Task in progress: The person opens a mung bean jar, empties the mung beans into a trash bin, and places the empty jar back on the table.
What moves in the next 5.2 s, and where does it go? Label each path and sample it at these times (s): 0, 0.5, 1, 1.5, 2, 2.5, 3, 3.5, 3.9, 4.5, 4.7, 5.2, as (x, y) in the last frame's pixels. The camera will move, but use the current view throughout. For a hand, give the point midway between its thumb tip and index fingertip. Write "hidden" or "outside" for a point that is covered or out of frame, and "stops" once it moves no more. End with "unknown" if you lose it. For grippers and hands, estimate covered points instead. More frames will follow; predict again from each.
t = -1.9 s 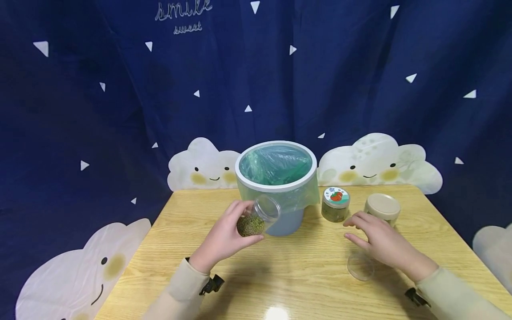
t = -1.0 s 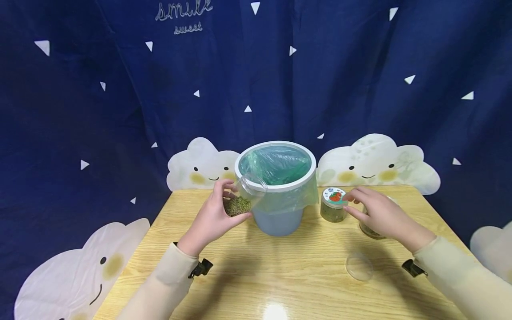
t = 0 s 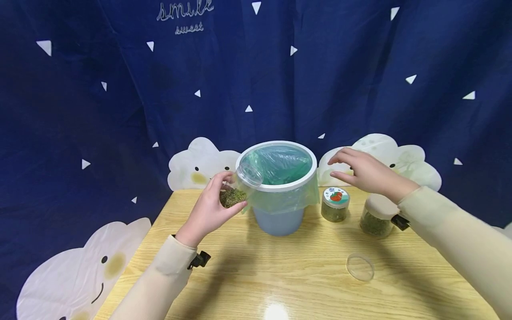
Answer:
small clear open jar: (241, 188) (242, 187) (242, 189) (240, 189) (239, 182) (241, 175) (242, 172) (241, 163) stops
left hand: (242, 189) (244, 189) (244, 191) (242, 189) (241, 184) (243, 176) (245, 172) (242, 165) stops
right hand: (332, 170) (319, 171) (315, 173) (313, 174) (312, 177) stops

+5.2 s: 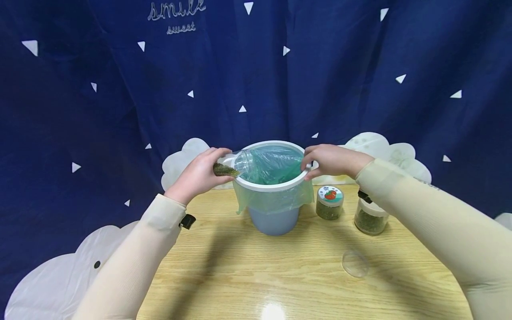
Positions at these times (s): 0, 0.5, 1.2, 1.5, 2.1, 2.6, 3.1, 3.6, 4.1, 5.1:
small clear open jar: (233, 164) (233, 165) (237, 165) (237, 165) (239, 164) (239, 165) (240, 165) (242, 165) stops

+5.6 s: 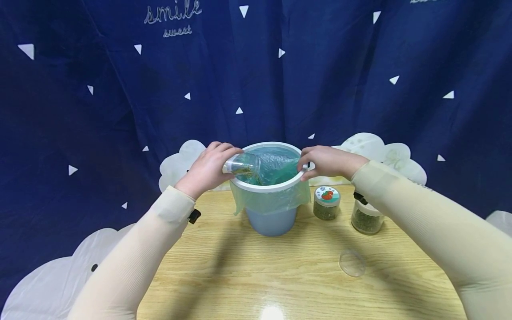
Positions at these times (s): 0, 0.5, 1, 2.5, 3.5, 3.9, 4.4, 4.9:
small clear open jar: (241, 164) (240, 164) (240, 162) (243, 159) (241, 151) (235, 152) (228, 159) (218, 173)
left hand: (241, 165) (241, 164) (240, 162) (244, 159) (239, 155) (234, 156) (229, 163) (220, 176)
right hand: (302, 178) (302, 178) (302, 178) (302, 178) (302, 178) (301, 177) (307, 173) (323, 183)

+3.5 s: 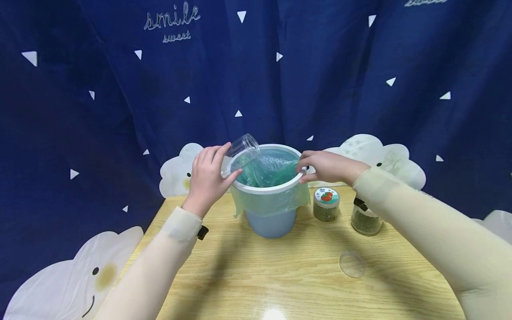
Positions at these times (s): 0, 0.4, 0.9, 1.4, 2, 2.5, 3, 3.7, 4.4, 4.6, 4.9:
small clear open jar: (240, 154) (234, 155) (227, 162) (217, 176) (215, 200) (223, 221) (227, 233) (226, 239) stops
left hand: (238, 158) (233, 158) (228, 165) (219, 178) (219, 202) (227, 222) (230, 234) (229, 240) stops
right hand: (301, 179) (300, 178) (305, 175) (321, 184) (334, 201) (338, 222) (340, 237) (341, 240) stops

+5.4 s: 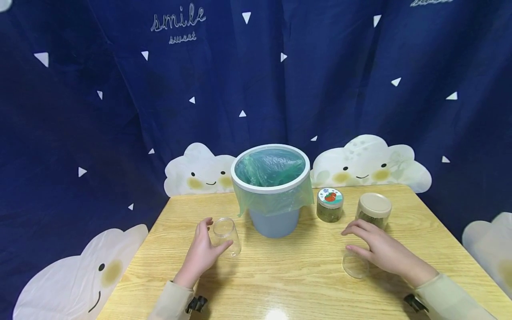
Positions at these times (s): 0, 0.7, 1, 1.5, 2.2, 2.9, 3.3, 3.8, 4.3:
left hand: (223, 229) (234, 221) (242, 219) (264, 220) (288, 225) (299, 227) (303, 229) (305, 233) (316, 232)
right hand: (346, 240) (354, 227) (361, 218) (365, 203) (364, 197) (365, 200) (365, 201) (367, 202) (365, 195)

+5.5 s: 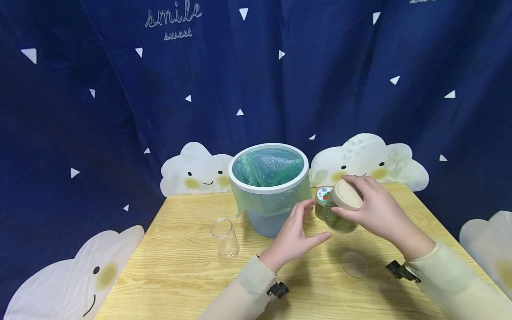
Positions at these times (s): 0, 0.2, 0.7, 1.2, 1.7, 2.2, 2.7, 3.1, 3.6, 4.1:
mung bean jar with beige lid: (346, 206) (337, 210) (328, 219) (322, 225) (319, 227) (317, 229) (313, 235) (311, 242) (309, 249) (308, 255)
left hand: (324, 216) (326, 218) (325, 223) (324, 227) (322, 229) (320, 232) (316, 238) (315, 246) (313, 253) (313, 259)
right hand: (339, 194) (333, 198) (322, 207) (317, 213) (313, 216) (310, 219) (306, 224) (305, 232) (305, 237) (304, 242)

